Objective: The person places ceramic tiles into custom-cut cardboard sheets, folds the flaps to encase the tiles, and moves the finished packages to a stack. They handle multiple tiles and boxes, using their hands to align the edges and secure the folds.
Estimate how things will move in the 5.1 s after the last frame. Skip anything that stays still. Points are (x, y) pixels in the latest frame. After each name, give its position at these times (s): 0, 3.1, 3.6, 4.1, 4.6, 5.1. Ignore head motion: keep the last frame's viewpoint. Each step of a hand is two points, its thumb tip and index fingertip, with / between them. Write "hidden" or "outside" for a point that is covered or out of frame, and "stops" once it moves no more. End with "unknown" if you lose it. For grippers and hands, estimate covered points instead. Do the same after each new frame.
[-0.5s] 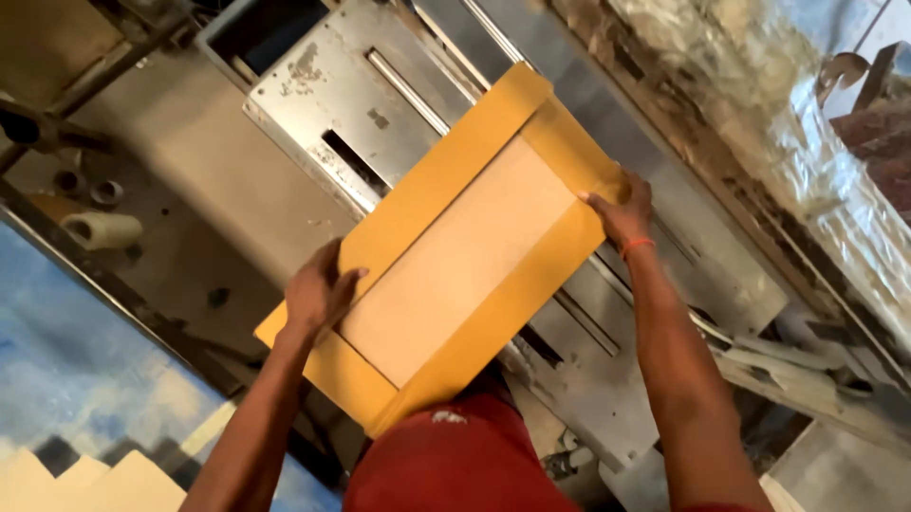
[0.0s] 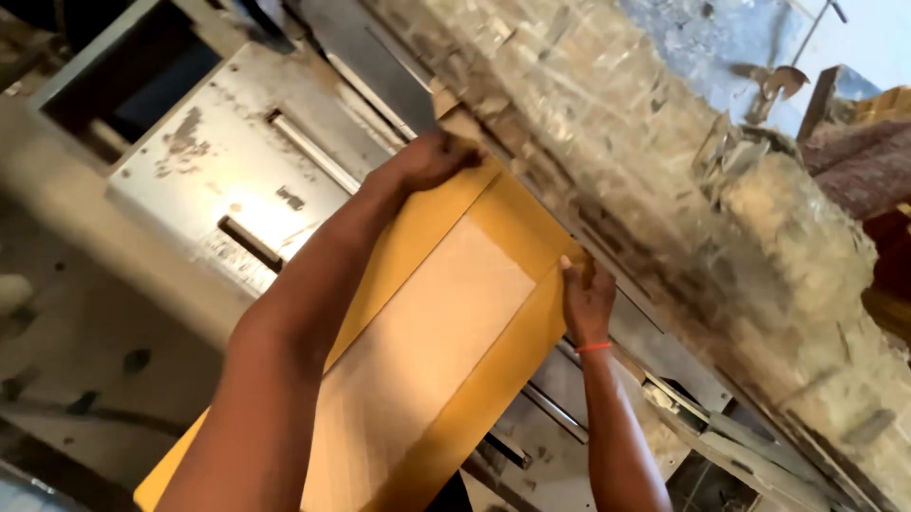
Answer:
yellow cardboard package with plain beige tile: (420, 338) (400, 369) (476, 257) (490, 246) (494, 241) (433, 205)
left hand: (473, 157)/(465, 147) (259, 476)/(234, 451) (367, 348)/(316, 334) (392, 324)/(323, 328) (365, 374)/(337, 340) (223, 493)/(222, 472)
right hand: (566, 263)/(581, 255) (705, 357)/(770, 303) (777, 281)/outside (607, 357)/(767, 220) (645, 310)/(741, 225) outside

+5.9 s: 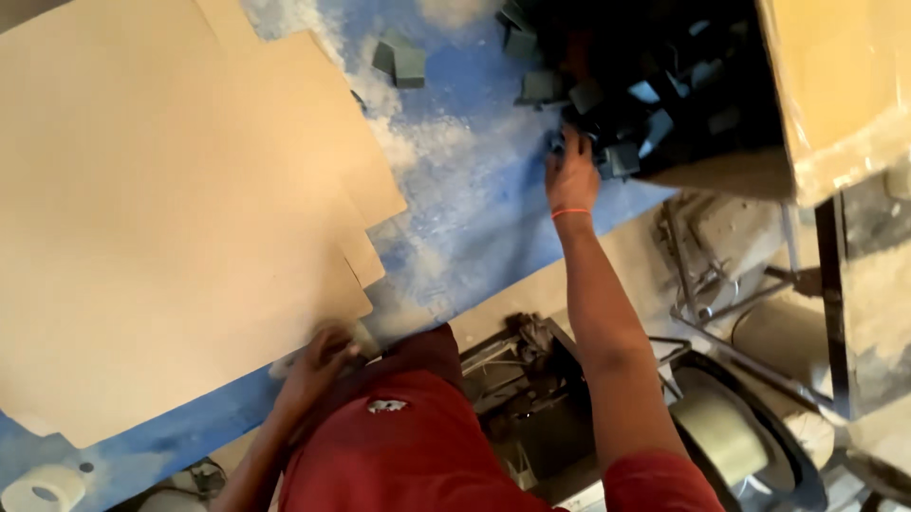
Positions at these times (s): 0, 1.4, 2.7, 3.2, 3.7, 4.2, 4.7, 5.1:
dark plastic corner protector: hidden hidden (198, 399) (200, 396) (184, 389) (167, 393) stops
dark plastic corner protector: hidden (427, 256) (262, 390) (316, 397) (405, 283) (384, 271) stops
left hand: (353, 351)/(345, 326) (206, 363)/(194, 365) (177, 410)/(197, 375) (186, 404)/(201, 375) (181, 404)/(180, 385) (156, 407)/(164, 388) stops
right hand: (551, 154)/(567, 125) (435, 253)/(428, 247) (265, 397)/(251, 374) (333, 409)/(317, 395) (412, 286)/(407, 281) (389, 271)/(385, 263) stops

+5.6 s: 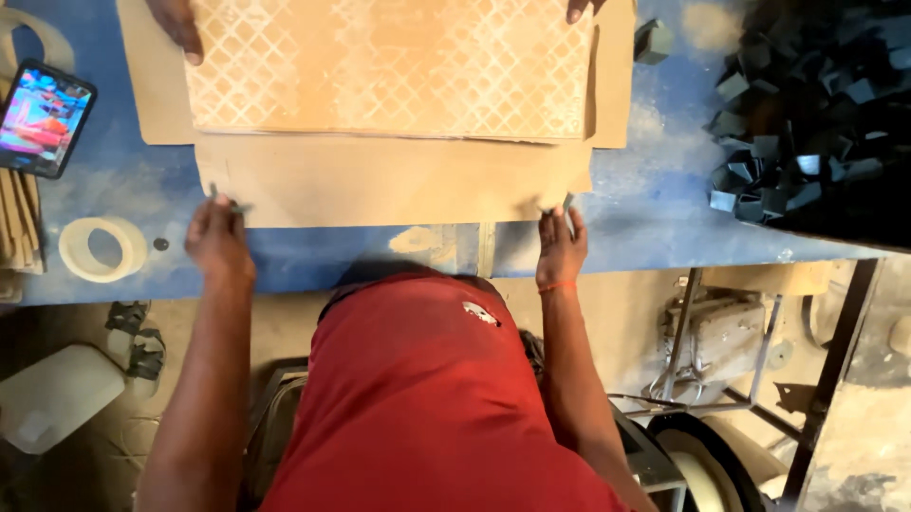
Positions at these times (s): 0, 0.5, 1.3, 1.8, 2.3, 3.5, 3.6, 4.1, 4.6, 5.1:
die-cut cardboard sheet with yellow outside: (387, 78) (387, 78) (387, 78) (387, 78) (387, 78) (387, 78) (387, 78) (403, 77) (411, 54) (410, 77)
beige ceramic tile with lattice pattern: (391, 51) (391, 51) (390, 54) (399, 47) (407, 49) (394, 71) (399, 57) stops
dark plastic corner protector: (223, 201) (201, 132) (203, 135) (204, 131) (204, 140) (200, 144) (201, 143) (219, 142) hidden hidden
dark plastic corner protector: (559, 206) (574, 167) (574, 151) (579, 146) (579, 145) (581, 144) (582, 141) (584, 142) hidden hidden
left hand: (225, 202)/(215, 199) (202, 127)/(194, 127) (194, 136)/(196, 132) (192, 132)/(200, 124) (196, 144)/(200, 139) (195, 148)/(199, 142) (195, 144)/(194, 141) (211, 150)/(165, 167) (226, 120)/(224, 118) (221, 129)/(233, 132)
right hand: (562, 213)/(570, 206) (581, 170)/(579, 169) (584, 151)/(572, 145) (589, 152)/(578, 151) (595, 149)/(580, 143) (596, 150)/(580, 141) (586, 150)/(572, 138) (590, 143)/(621, 143) (594, 129)/(600, 131) (598, 134)/(602, 127)

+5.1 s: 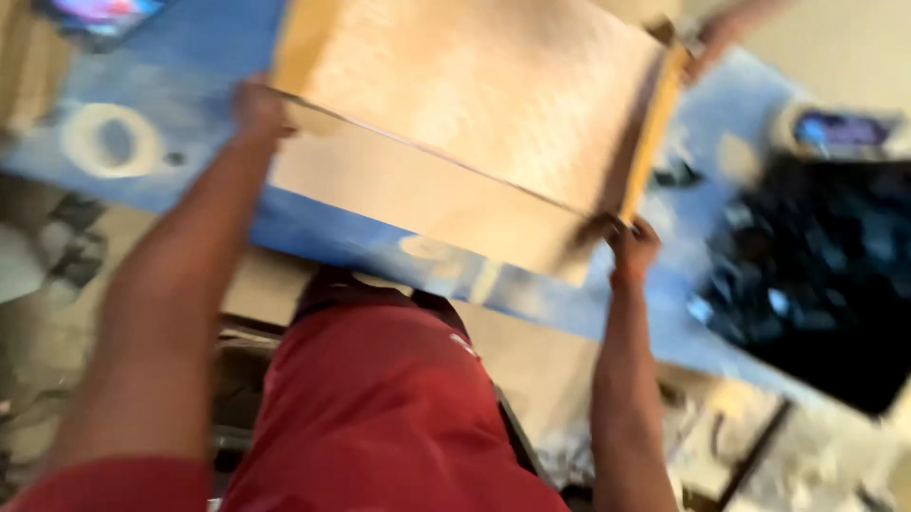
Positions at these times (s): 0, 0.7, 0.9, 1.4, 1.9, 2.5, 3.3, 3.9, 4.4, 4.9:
die-cut cardboard sheet with yellow outside: (477, 107) (493, 101) (496, 94) (513, 94) (520, 112) (552, 112) (583, 40) (579, 27) (549, 90) (468, 361)
beige ceramic tile with lattice pattern: (481, 92) (481, 92) (481, 92) (481, 92) (481, 92) (481, 92) (515, 75) (497, 74) (482, 102) (414, 307)
left hand: (282, 81)/(291, 88) (266, 80)/(271, 68) (272, 76)/(273, 63) (309, 97)/(265, 56) (340, 77)/(277, 56) (369, 93)/(314, 56) (348, 53)/outside outside outside (381, 85)/(380, 87)
right hand: (617, 219)/(621, 214) (600, 231)/(615, 209) (589, 232)/(619, 203) (587, 219)/(607, 184) (574, 203)/(601, 185) (586, 248)/(574, 230) (600, 202)/(645, 183) (593, 187)/(615, 178) (582, 211)/(600, 203) (436, 452)/(459, 443)

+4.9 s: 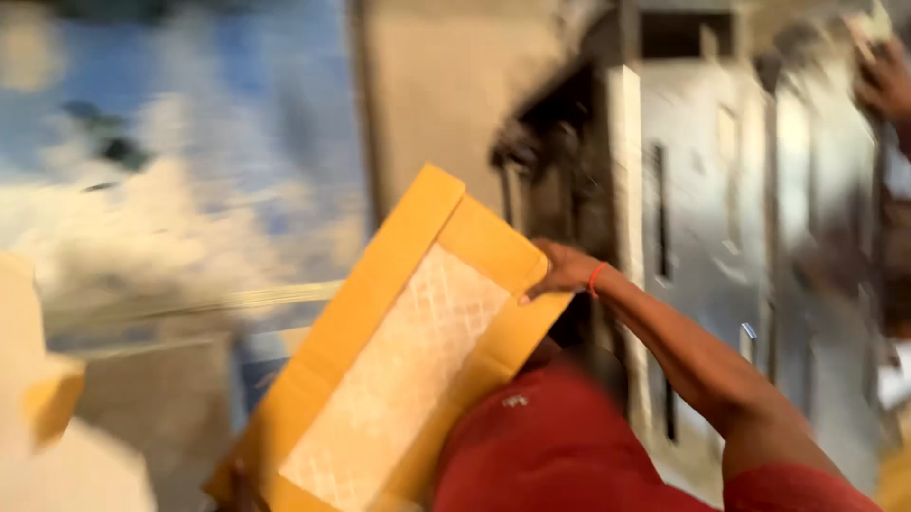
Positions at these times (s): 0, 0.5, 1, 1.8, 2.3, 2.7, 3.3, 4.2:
die-cut cardboard sheet with yellow outside: (391, 373) (631, 294) (665, 294) (670, 304) (663, 304) (685, 298) (752, 288) (775, 283)
beige ceramic tile with lattice pattern: (393, 377) (612, 299) (643, 297) (647, 300) (644, 300) (658, 296) (739, 285) (768, 285)
left hand: (205, 499)/(217, 478) (466, 248)/(456, 252) (618, 261)/(615, 216) (656, 269)/(674, 210) (542, 263)/(509, 234) (567, 256)/(551, 242) (651, 245)/(589, 218) (660, 234)/(596, 205)
right hand: (525, 309)/(524, 256) (780, 343)/(802, 308) (765, 340)/(780, 332) (711, 342)/(749, 372) (666, 356)/(700, 381) (692, 359)/(720, 380) (726, 346)/(759, 369) (686, 349)/(717, 377)

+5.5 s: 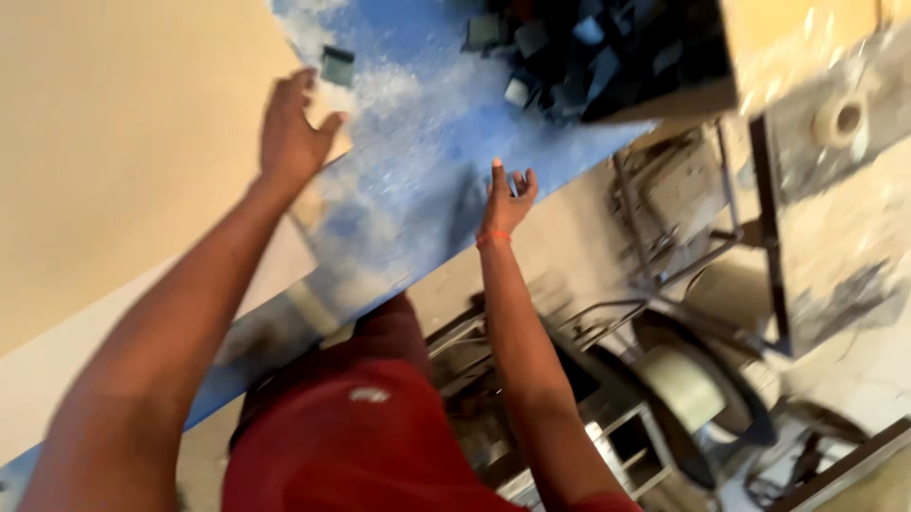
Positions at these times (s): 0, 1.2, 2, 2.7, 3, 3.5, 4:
dark plastic corner protector: (337, 65) (199, 471) (88, 449) (76, 413) (85, 404) (98, 423) (97, 428)
dark plastic corner protector: hidden (305, 355) (247, 393) (333, 285) (313, 266) (336, 284) (343, 280)
left hand: (342, 121)/(316, 73) (210, 481)/(245, 451) (62, 459)/(80, 430) (42, 424)/(73, 395) (53, 412)/(82, 387) (73, 429)/(95, 403) (80, 429)/(100, 406)
right hand: (496, 164)/(526, 167) (325, 370)/(327, 335) (251, 403)/(247, 390) (332, 292)/(326, 277) (319, 257)/(313, 254) (341, 275)/(338, 273) (351, 269)/(345, 268)

